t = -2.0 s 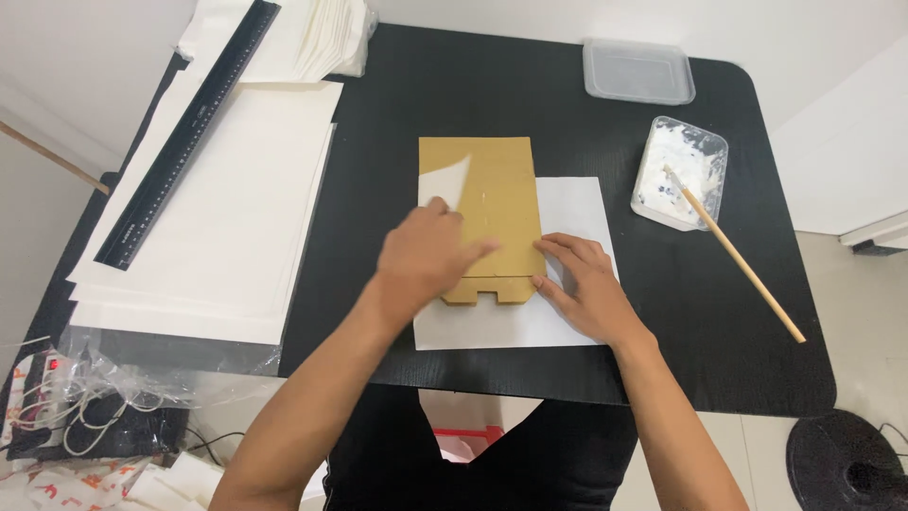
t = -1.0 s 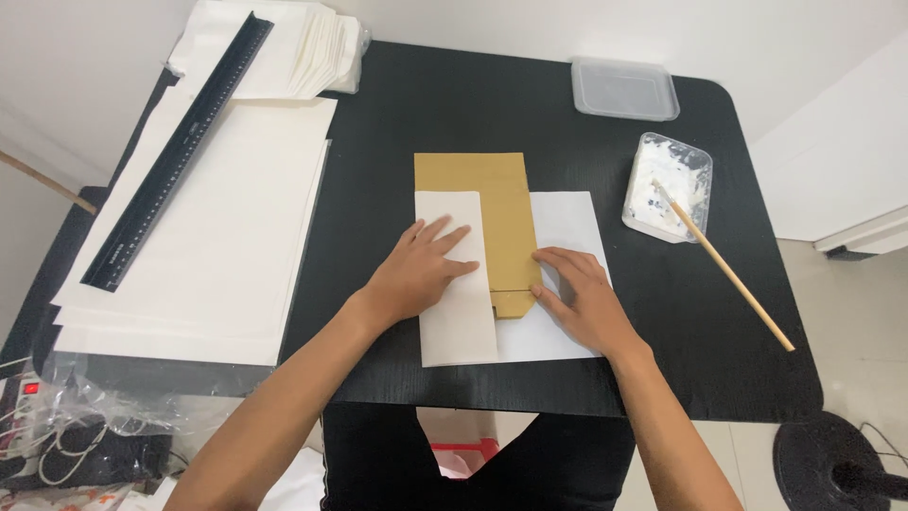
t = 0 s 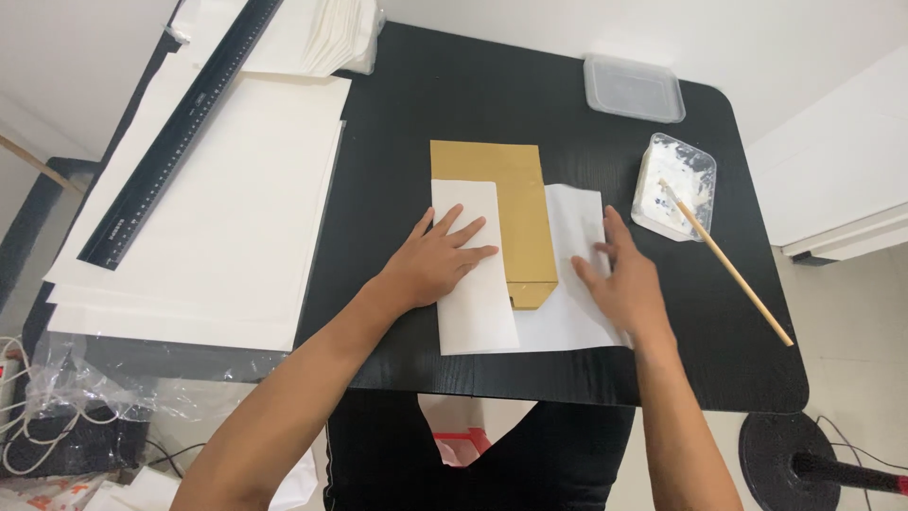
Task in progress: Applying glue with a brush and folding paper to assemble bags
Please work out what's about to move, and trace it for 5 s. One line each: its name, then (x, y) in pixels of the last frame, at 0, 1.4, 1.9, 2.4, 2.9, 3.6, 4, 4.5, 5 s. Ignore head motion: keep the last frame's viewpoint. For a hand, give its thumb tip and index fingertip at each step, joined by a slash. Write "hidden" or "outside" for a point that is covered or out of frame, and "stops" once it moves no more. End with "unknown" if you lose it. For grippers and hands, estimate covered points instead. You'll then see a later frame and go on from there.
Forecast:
white paper sheet: (494, 281) (491, 266) stops
tan cardboard template: (511, 210) (511, 210) (511, 210) (511, 210) (489, 160) (477, 161) stops
left hand: (472, 262)/(493, 251) (477, 261)/(492, 244) (480, 261)/(479, 226) (463, 248)/(466, 218) (465, 249)/(468, 217) (464, 257)/(492, 236) (462, 257)/(493, 233) (464, 255)/(492, 235) (456, 256)/(453, 236)
right hand: (577, 263)/(610, 211) (496, 278)/(506, 271) (516, 233)/(529, 195) (530, 228)/(537, 195) (510, 248)/(508, 214) (512, 232)/(509, 198) (499, 228)/(474, 200) (536, 224)/(533, 179) (553, 225)/(554, 189)

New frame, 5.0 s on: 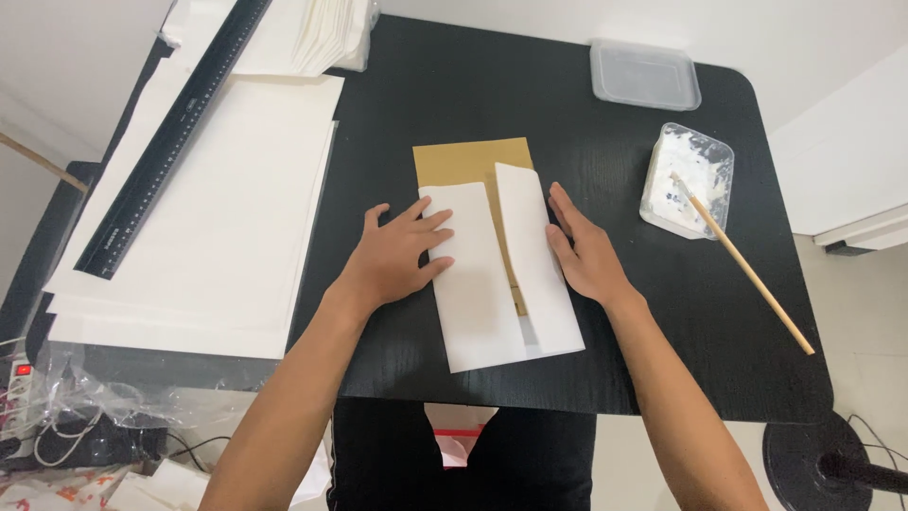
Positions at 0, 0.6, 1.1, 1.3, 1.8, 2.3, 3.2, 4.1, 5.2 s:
left hand: (451, 260)/(449, 238) (460, 264)/(466, 234) (462, 260)/(471, 234) (463, 259)/(472, 236) (464, 262)/(475, 236) (469, 259)/(480, 222) (470, 264)/(468, 216) (453, 275)/(452, 231) (462, 271)/(464, 230)
right hand: (553, 226)/(555, 188) (528, 246)/(524, 210) (519, 257)/(504, 231) (515, 261)/(499, 234) (505, 269)/(485, 242) (507, 249)/(485, 207) (534, 224)/(541, 185) (522, 244)/(531, 199) (513, 242)/(493, 226)

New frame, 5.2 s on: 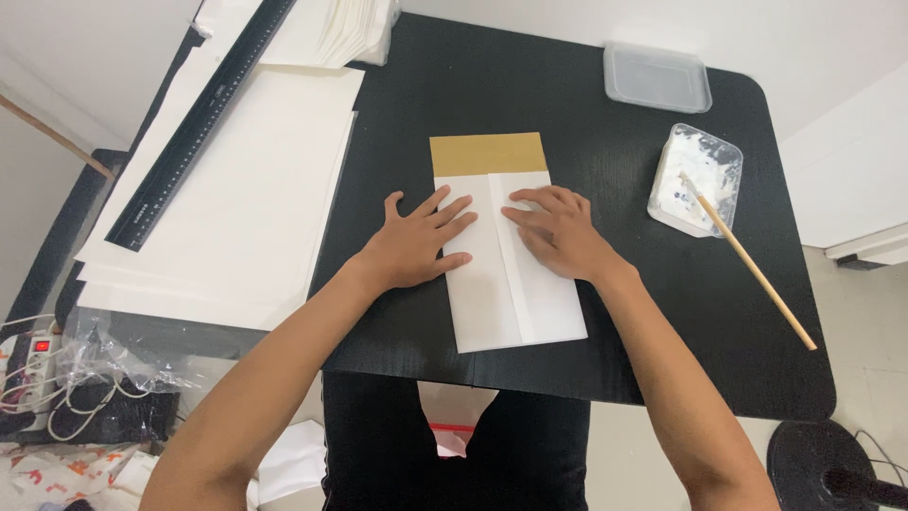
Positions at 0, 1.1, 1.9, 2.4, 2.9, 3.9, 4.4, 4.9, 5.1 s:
white paper sheet: (508, 258) (505, 261) (491, 278) (489, 278) (496, 275) (498, 274) (495, 282) (509, 281) (514, 285)
tan cardboard template: (488, 155) (481, 158) (415, 190) (417, 190) (419, 189) (419, 189) (419, 189) (468, 225) (469, 224)
left hand: (471, 256)/(474, 218) (445, 385)/(467, 367) (453, 288)/(467, 270) (450, 281)/(483, 245) (452, 289)/(483, 261) (452, 287)/(483, 260) (448, 293)/(489, 258) (486, 228)/(491, 217) (504, 236)/(504, 211)
right hand: (522, 230)/(503, 215) (503, 244)/(491, 217) (501, 273)/(509, 266) (503, 271)/(496, 260) (505, 249)/(522, 214) (578, 334)/(617, 312) (612, 306)/(607, 301) (645, 277)/(665, 268) (679, 276)/(721, 266)

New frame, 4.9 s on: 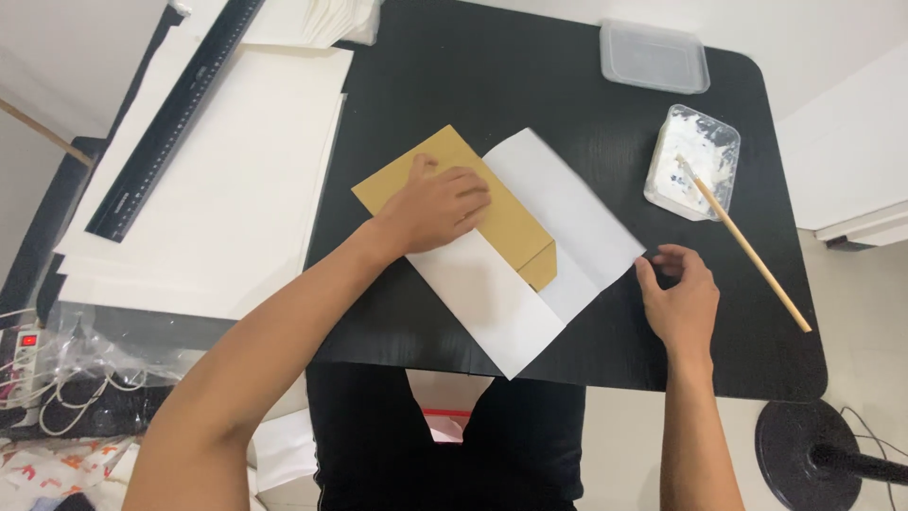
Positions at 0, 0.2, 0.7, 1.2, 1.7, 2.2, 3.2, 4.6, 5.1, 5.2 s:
tan cardboard template: (461, 213) (462, 212) (455, 214) (449, 219) stops
wooden glue brush: (743, 244) (743, 244) (799, 185) (800, 128) (811, 142) (793, 157) (810, 167) (639, 164) (792, 184) (777, 192)
left hand: (480, 216)/(484, 205) (498, 224)/(498, 198) (504, 238)/(498, 194) (506, 234)/(488, 192) (504, 225)/(485, 195) (504, 220)/(484, 195) (485, 202)/(482, 199) (490, 211)/(495, 192) (486, 206)/(495, 190) (483, 203)/(493, 192)
right hand: (640, 264)/(660, 253) (674, 262)/(715, 251) (777, 178)/(772, 175) (767, 140)/(744, 149) (787, 146)/(779, 155) (753, 162)/(746, 171) (775, 169)/(763, 179) (629, 158)/(618, 164) (768, 170)/(768, 175) (754, 179)/(753, 186)

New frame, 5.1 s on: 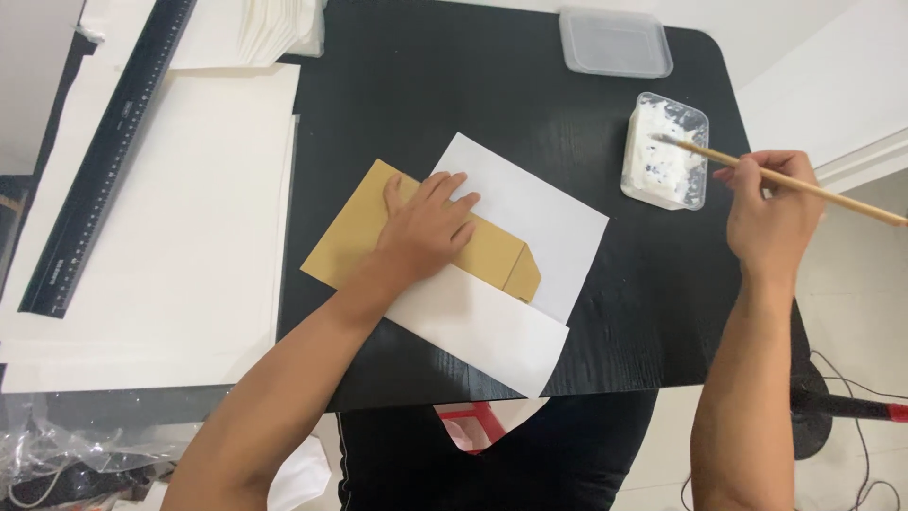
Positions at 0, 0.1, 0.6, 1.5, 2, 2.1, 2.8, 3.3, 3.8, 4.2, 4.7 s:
wooden glue brush: (777, 177) (762, 186) (791, 199) (792, 186) (796, 198) (779, 197) (762, 200) (792, 187) (799, 184) (722, 174) (590, 176)
right hand: (748, 159)/(748, 164) (734, 168)/(734, 176) (757, 188)/(750, 188) (782, 169)/(775, 176) (752, 192)/(745, 193) (739, 192)/(731, 195) (726, 192)/(725, 194) (753, 183)/(741, 183) (772, 178)/(761, 175) (706, 156)/(700, 165) (562, 164)/(565, 162)

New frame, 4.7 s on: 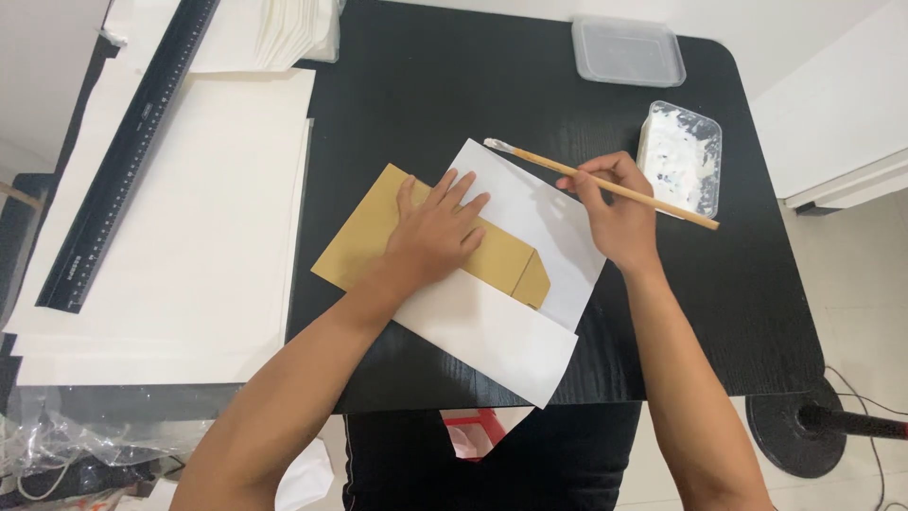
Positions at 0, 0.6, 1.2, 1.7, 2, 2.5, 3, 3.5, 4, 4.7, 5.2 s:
wooden glue brush: (602, 183) (576, 187) (584, 193) (594, 201) (603, 207) (618, 213) (629, 220) (641, 230) (648, 237) (662, 248) (676, 254)
right hand: (574, 172)/(577, 169) (549, 177)/(553, 171) (559, 188)/(561, 180) (571, 199)/(572, 188) (579, 203)/(578, 193) (590, 211)/(588, 200) (603, 219)/(598, 207) (614, 231)/(611, 219) (622, 234)/(618, 227) (637, 244)/(629, 234) (654, 254)/(646, 242)

